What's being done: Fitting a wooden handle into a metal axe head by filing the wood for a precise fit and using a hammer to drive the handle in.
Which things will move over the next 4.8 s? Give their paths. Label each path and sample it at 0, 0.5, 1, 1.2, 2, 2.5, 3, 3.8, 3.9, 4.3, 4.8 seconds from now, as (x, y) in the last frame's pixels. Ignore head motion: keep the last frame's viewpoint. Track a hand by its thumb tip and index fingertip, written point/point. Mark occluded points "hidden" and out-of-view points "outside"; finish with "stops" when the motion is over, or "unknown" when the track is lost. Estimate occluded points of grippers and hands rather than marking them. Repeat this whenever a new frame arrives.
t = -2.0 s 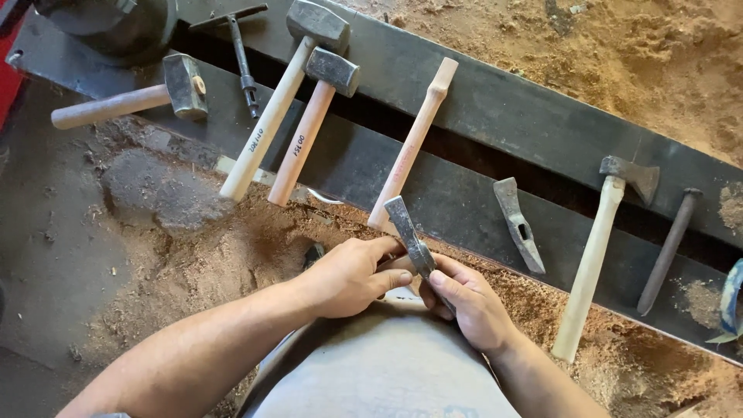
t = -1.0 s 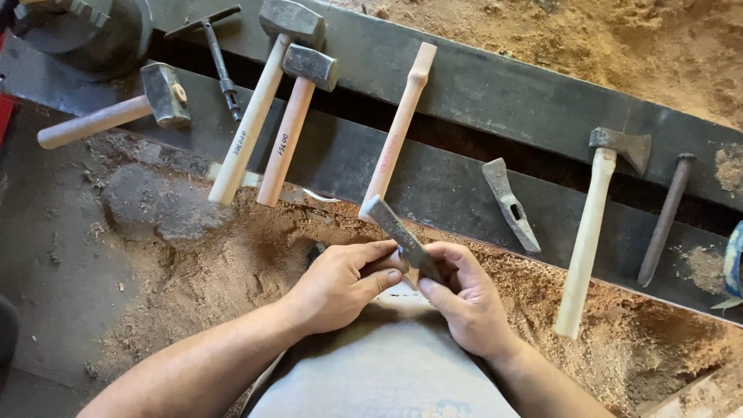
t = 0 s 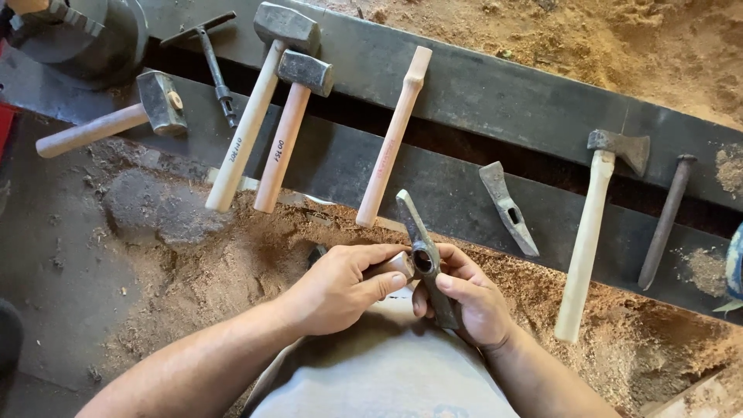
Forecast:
dark narrow metal axe head: (426, 260) (422, 256) (422, 255) (419, 256) (401, 272) (379, 326) (363, 334) (440, 208) stops
wooden handle with ring-marked end: (383, 269) (380, 266) (371, 270) (369, 273) (364, 282) (347, 302) (346, 300) (345, 286) stops
left hand: (404, 276)/(415, 264) (400, 274)/(412, 264) (391, 277)/(399, 264) (392, 281)/(402, 261) (387, 297)/(402, 275) (364, 321)/(388, 302) (356, 327)/(381, 312) (369, 300)/(377, 275) (370, 302)/(378, 277) (365, 301)/(374, 279) (365, 298)/(373, 276)
right hand: (438, 279)/(425, 260) (435, 276)/(424, 260) (434, 271)/(419, 257) (432, 274)/(418, 258) (405, 310)/(409, 253) (396, 351)/(387, 308) (386, 355)/(369, 312) (436, 225)/(447, 195) (433, 224)/(443, 195) (433, 223)/(442, 200) (437, 221)/(448, 201)

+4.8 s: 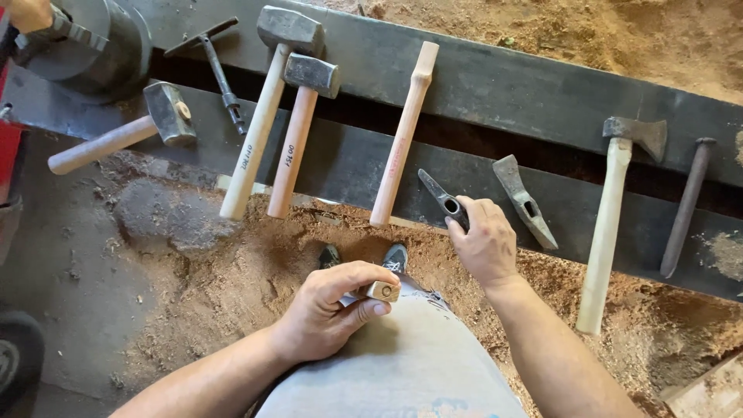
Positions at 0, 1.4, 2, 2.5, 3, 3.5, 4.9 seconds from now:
dark narrow metal axe head: (449, 206) (378, 310) (371, 313) (365, 314) (367, 310) (366, 310) (447, 200)
wooden handle with ring-marked end: (366, 291) (364, 284) (363, 284) (363, 284) (364, 279) (360, 277) (357, 291)
left hand: (387, 305)/(394, 282) (373, 302)/(392, 291) (371, 303)/(390, 292) (371, 307)/(389, 291) (369, 305)/(387, 290) (369, 305)/(385, 288) (380, 301)/(388, 277)
right hand: (451, 219)/(460, 198) (400, 320)/(395, 286) (394, 324)/(391, 290) (388, 325)/(383, 290) (390, 320)/(384, 287) (388, 321)/(385, 288) (449, 214)/(458, 194)

